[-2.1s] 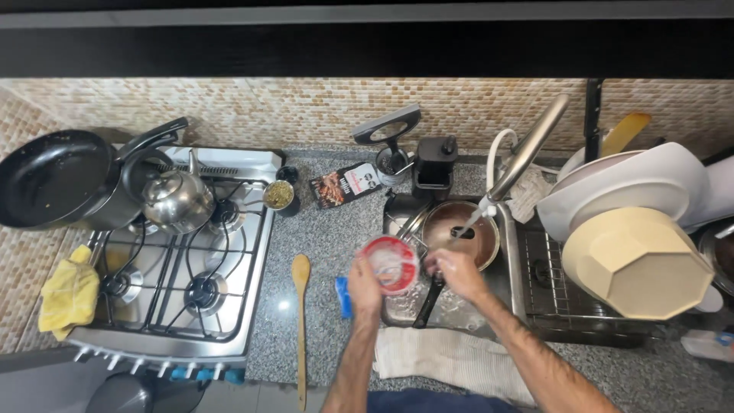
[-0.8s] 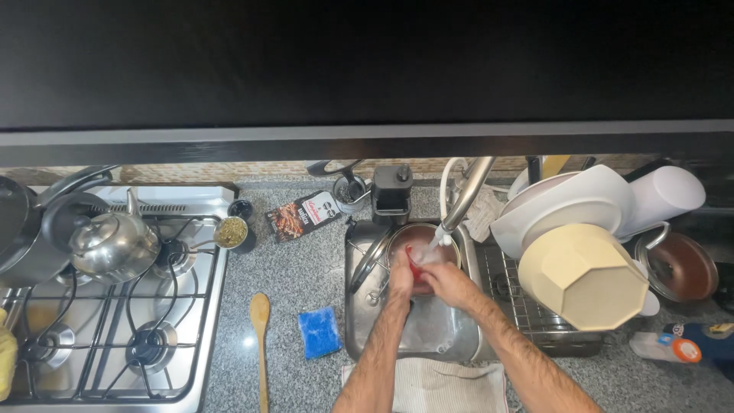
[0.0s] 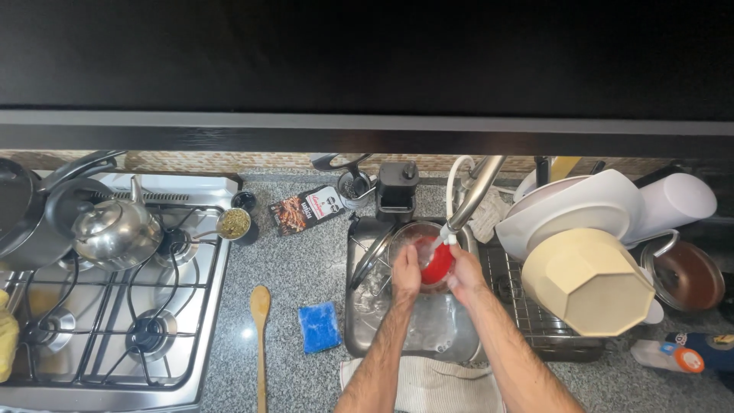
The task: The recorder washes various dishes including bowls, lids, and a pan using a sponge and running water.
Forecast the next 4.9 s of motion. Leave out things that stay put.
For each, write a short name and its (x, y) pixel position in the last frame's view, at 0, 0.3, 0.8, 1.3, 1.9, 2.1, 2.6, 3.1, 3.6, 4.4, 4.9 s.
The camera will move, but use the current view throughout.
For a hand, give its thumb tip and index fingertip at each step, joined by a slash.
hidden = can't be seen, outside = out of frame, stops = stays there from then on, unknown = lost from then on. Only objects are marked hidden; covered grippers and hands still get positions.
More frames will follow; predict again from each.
small red bowl: (435, 263) (440, 260) (428, 256) (432, 267) (423, 254) (423, 257) (433, 260) (450, 294) (488, 286) (500, 276) (500, 276)
left hand: (411, 247)/(416, 244) (424, 254)/(420, 238) (417, 249)/(420, 242) (414, 253)/(425, 245) (401, 249)/(412, 245) (402, 250)/(417, 245) (401, 253)/(428, 254) (438, 280)/(435, 270) (420, 323)/(422, 306) (295, 312)/(301, 298) (320, 356)/(313, 304)
right hand: (454, 244)/(440, 242) (460, 239)/(443, 238) (437, 250)/(429, 247) (434, 244)/(423, 247) (428, 278)/(425, 268) (425, 290)/(418, 274) (438, 259)/(432, 259) (427, 313)/(479, 276) (463, 287)/(507, 287) (472, 287)/(497, 283) (387, 326)/(395, 320)

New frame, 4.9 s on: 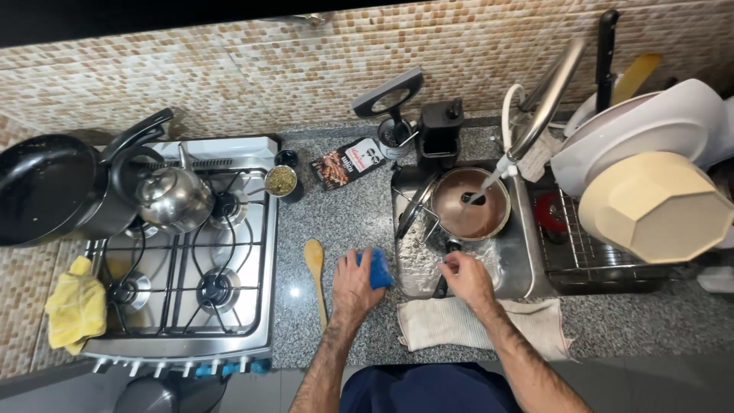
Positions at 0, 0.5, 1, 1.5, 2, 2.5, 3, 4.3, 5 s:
blue sponge: (375, 268) (360, 264) (360, 264) (360, 264) (360, 264) (360, 264) (360, 264) (386, 259) (437, 233)
glass pot lid with stirring crank: (419, 208) (424, 200) (436, 209) (431, 229) (440, 236) (455, 238) (460, 243) (359, 236) (420, 240)
left hand: (382, 295)/(370, 248) (428, 212)/(413, 188) (439, 233)/(435, 211) (422, 243)/(414, 230) (406, 256)/(399, 241) (416, 245)/(413, 232) (426, 234)/(394, 210) (336, 263)/(337, 226) (404, 258)/(403, 224)
right hand: (441, 266)/(448, 261) (435, 274)/(436, 264) (464, 262)/(470, 250) (483, 228)/(459, 239) (459, 237)/(461, 224) (493, 232)/(501, 233) (481, 235)/(480, 242) (386, 270)/(389, 247) (428, 245)/(430, 218)

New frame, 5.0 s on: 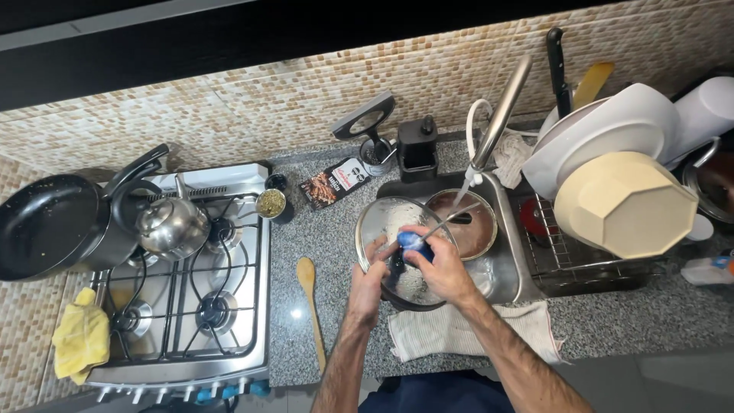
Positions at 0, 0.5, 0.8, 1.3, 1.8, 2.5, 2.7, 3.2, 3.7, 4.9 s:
blue sponge: (414, 244) (422, 241) (414, 248) (426, 234) (420, 252) (459, 259) (456, 235) (450, 230) (475, 210) (394, 226)
glass pot lid with stirring crank: (404, 252) (408, 262) (410, 256) (408, 256) (393, 256) (384, 254) (383, 255) (389, 251) (399, 245) (415, 261)
left hand: (384, 270)/(383, 238) (383, 266)/(389, 253) (378, 262)/(382, 249) (380, 265)/(379, 253) (364, 267)/(363, 256) (357, 267)/(353, 255) (353, 265)/(350, 252) (354, 254)/(353, 245) (357, 247)/(361, 238) (369, 254)/(382, 248)
right hand: (407, 256)/(407, 231) (421, 239)/(418, 225) (413, 244)/(409, 235) (428, 227)/(425, 222) (436, 251)/(427, 243) (449, 264)/(459, 247) (448, 249)/(456, 214) (458, 233)/(454, 223) (467, 216)/(460, 204) (410, 237)/(398, 219)

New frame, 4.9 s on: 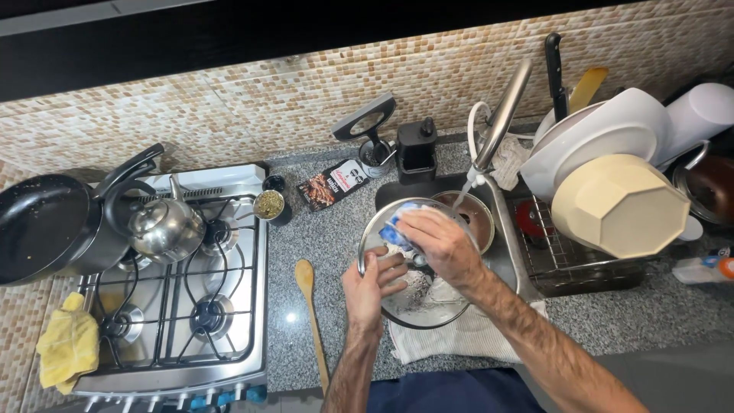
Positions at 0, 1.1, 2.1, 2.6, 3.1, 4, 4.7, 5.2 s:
blue sponge: (400, 227) (386, 240) (423, 235) (409, 270) (424, 254) (420, 273) (401, 224) (377, 265)
glass pot lid with stirring crank: (419, 263) (421, 264) (412, 255) (402, 249) (407, 259) (404, 259) (414, 261) (415, 249)
left hand: (373, 255)/(386, 250) (371, 249)/(386, 250) (366, 248)/(378, 246) (356, 249)/(367, 246) (361, 251)/(375, 252) (363, 247)/(373, 249) (368, 238)/(380, 243) (355, 244)/(374, 251)
right hand: (415, 238)/(404, 220) (406, 252)/(390, 242) (439, 248)/(424, 233) (415, 280)/(414, 265) (425, 268)/(419, 245) (419, 277)/(420, 261) (404, 232)/(403, 222) (388, 274)/(380, 261)

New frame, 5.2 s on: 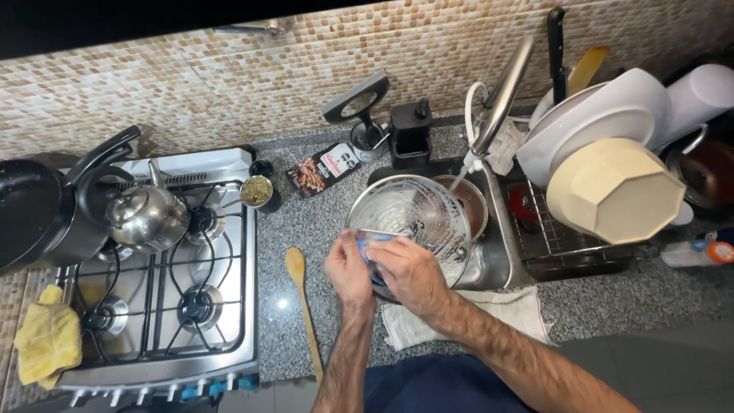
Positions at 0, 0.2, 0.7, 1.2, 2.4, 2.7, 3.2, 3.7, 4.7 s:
blue sponge: (369, 254) (416, 257) (401, 252) (357, 281) (343, 287) stops
glass pot lid with stirring crank: (408, 237) (389, 248) (381, 258) (268, 293) (451, 223) (457, 217) (463, 220) (458, 218) (454, 223)
left hand: (346, 232)/(366, 240) (335, 240)/(351, 241) (327, 253)/(340, 254) (196, 323)/(222, 315) (395, 214)/(409, 213) (393, 208)/(412, 209) (410, 223)/(421, 223) (423, 183)/(424, 175) (409, 207)/(414, 206)
right hand: (381, 264)/(373, 251) (414, 272)/(410, 259) (411, 264)/(397, 256) (357, 275)/(348, 259) (488, 194)/(484, 182) (499, 193)/(496, 178) (509, 204)/(509, 189) (492, 228)/(490, 223) (491, 225)/(491, 221)

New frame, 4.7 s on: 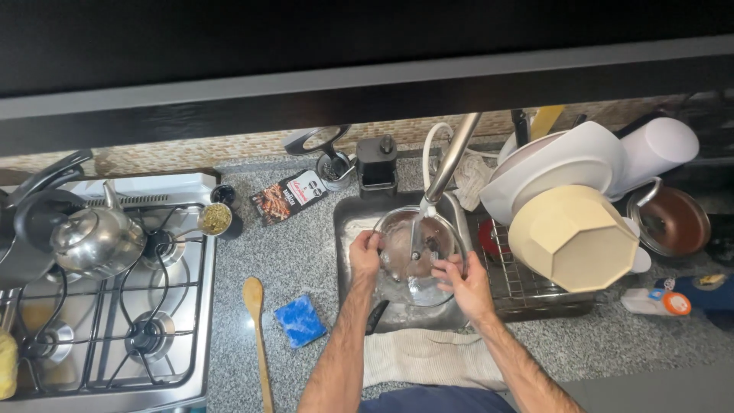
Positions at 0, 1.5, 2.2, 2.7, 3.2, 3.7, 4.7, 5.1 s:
glass pot lid with stirring crank: (417, 256) (426, 254) (427, 246) (423, 240) (410, 258) (440, 285) (473, 282) (482, 278)
left hand: (375, 236)/(381, 235) (391, 222)/(396, 223) (408, 211)/(406, 233) (379, 239)/(383, 243) (365, 230)/(370, 237) (408, 270)/(404, 268) (455, 297)/(445, 280) (470, 295)/(464, 270)
right hand: (451, 263)/(452, 258) (425, 232)/(410, 222) (440, 274)/(441, 260) (465, 230)/(455, 227) (447, 249)/(439, 245) (475, 276)/(484, 259) (504, 295)/(507, 287) (510, 307)/(512, 300)

